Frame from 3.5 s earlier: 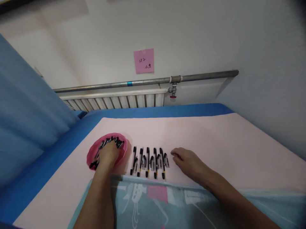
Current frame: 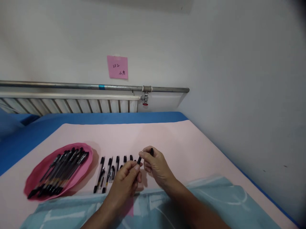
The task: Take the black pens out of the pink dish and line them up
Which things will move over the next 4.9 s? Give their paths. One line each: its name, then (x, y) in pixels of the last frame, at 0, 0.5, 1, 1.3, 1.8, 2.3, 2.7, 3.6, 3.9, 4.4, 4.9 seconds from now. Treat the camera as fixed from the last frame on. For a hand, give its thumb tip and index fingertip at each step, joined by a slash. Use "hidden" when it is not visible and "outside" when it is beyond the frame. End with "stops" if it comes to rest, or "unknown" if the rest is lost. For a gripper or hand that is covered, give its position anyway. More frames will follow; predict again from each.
black and clear pen cap: (152, 152) (149, 152) (150, 151) (149, 151) (155, 147) (150, 150) (167, 140) (153, 149) (148, 150) (147, 155) (146, 162)
thin ink refill: hidden hidden hidden hidden (145, 153) (148, 153) (151, 152) (147, 168) (145, 171) (143, 170) (141, 171)
left hand: (139, 163)/(140, 171) (139, 163)/(139, 171) (139, 163)/(139, 170) (140, 163)/(140, 169) (141, 165)/(142, 168) (140, 163)/(141, 167) (143, 168)/(142, 175) (143, 158)/(139, 159) (134, 156)/(132, 159) (129, 157)/(126, 160) (128, 158)/(126, 161)
right hand: (141, 151)/(145, 153) (140, 152)/(143, 155) (141, 152)/(141, 152) (140, 152)/(144, 155) (147, 146)/(148, 148) (143, 150)/(146, 152) (160, 139)/(163, 139) (150, 152)/(151, 152) (146, 152)/(145, 151) (145, 157)/(145, 158) (145, 163)/(144, 164)

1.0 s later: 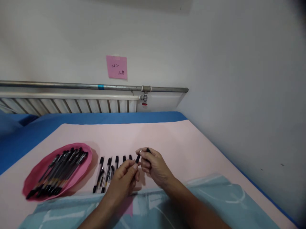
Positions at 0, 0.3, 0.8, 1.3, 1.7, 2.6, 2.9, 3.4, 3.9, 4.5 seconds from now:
black pen with clear barrel: (136, 163) (136, 164) (138, 164) (137, 164) (139, 168) (142, 169) (137, 169) stops
black and clear pen cap: (149, 151) (149, 151) (154, 146) (150, 149) (167, 140) (158, 150) (151, 150) (150, 155) (147, 161) (150, 157)
thin ink refill: hidden hidden (144, 153) (147, 152) (150, 152) (146, 168) (144, 171) (142, 169) (140, 170) (140, 170)
left hand: (138, 162)/(138, 170) (139, 163)/(139, 168) (141, 164)/(141, 168) (139, 163)/(140, 166) (142, 168)/(141, 174) (142, 158)/(138, 159) (133, 156)/(131, 159) (128, 157)/(126, 160) stops
right hand: (140, 152)/(140, 152) (139, 152)/(143, 154) (146, 146)/(147, 148) (142, 150)/(145, 152) (159, 138)/(162, 139) (149, 151)/(150, 152) (145, 152)/(144, 151) (144, 157)/(144, 157) (144, 163)/(143, 164) (148, 160)/(144, 156)

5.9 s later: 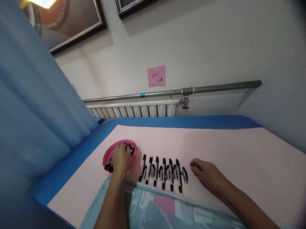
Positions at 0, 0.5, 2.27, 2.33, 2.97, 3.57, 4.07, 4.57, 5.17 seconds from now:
black pen with clear barrel: hidden hidden (193, 168) (193, 168) (186, 167) (188, 165) (187, 171) (188, 171) (185, 170)
black and clear pen cap: hidden hidden hidden hidden (202, 159) hidden hidden hidden (204, 167)
left hand: (127, 147)/(127, 147) (116, 151)/(116, 149) unknown
right hand: (194, 166)/(191, 169) (193, 166)/(191, 170) (198, 152)/(196, 160) (198, 151)/(196, 158) (192, 155)/(196, 161) (193, 154)/(196, 159) (195, 153)/(197, 156) (194, 153)/(194, 156) (194, 152)/(190, 153)

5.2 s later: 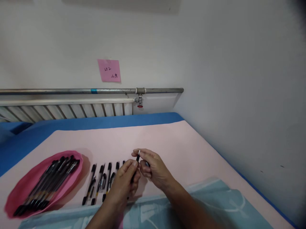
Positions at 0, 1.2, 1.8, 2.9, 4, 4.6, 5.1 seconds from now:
black pen with clear barrel: (135, 169) (139, 169) (139, 171) (140, 174) stops
black and clear pen cap: (147, 164) hidden hidden hidden (143, 155) (147, 162) (146, 167)
thin ink refill: hidden hidden (152, 151) (147, 176) (143, 175) stops
left hand: (137, 160)/(139, 167) (143, 162)/(143, 170) (142, 166)/(142, 175) (134, 159)/(132, 165) (131, 165)/(132, 169) (130, 162)/(128, 166) (130, 162)/(128, 167)
right hand: (139, 152)/(137, 153) (154, 143)/(155, 144) (161, 139)/(163, 139) (145, 156)/(144, 155) (142, 157)/(141, 156) (147, 166)/(146, 168) (147, 170)/(145, 173)

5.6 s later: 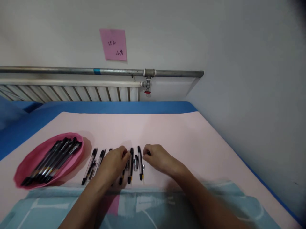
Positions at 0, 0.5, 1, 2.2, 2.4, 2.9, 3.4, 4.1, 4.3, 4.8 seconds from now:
black and clear pen cap: (147, 153) (145, 155) (145, 154) (144, 161) (143, 161) (143, 161) (143, 159) stops
left hand: (130, 152)/(128, 157) (129, 151)/(129, 158) (129, 152)/(128, 157) (129, 152)/(126, 158) (129, 152)/(126, 158) (129, 153)/(126, 159) (127, 152)/(125, 157) (85, 144)/(88, 143) (48, 149)/(52, 148) (50, 153)/(54, 153)
right hand: (147, 156)/(145, 157) (148, 155)/(142, 154) (145, 156)/(143, 157) (149, 176)/(151, 170) (147, 175)/(151, 170) (149, 173)/(150, 170) (149, 166)/(148, 168) (146, 160)/(146, 163) (146, 159)/(146, 163) (145, 155)/(146, 160)

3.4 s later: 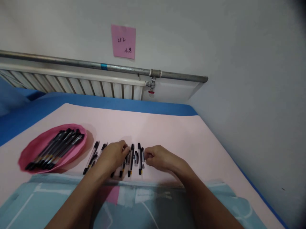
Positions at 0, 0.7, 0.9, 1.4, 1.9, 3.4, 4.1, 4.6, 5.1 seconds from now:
black pen with clear barrel: hidden hidden hidden hidden (50, 136) (150, 155) (150, 155) (151, 154) (153, 154)
black and clear pen cap: hidden hidden hidden hidden hidden (186, 136) (167, 148) (167, 148) (169, 145)
left hand: (129, 146)/(126, 151) (89, 134)/(91, 134) (52, 136)/(56, 135) (53, 140)/(57, 141) (48, 139)/(55, 141) (156, 157)/(155, 161) (157, 157)/(153, 163) (154, 154)/(152, 164) (154, 155)/(152, 162)
right hand: (149, 161)/(148, 162) (147, 155)/(146, 158) (147, 154)/(146, 157) (146, 151)/(147, 155) (148, 152)/(148, 157) (181, 133)/(177, 133) (155, 144)/(157, 149) (155, 145)/(157, 149) (157, 144)/(157, 146)

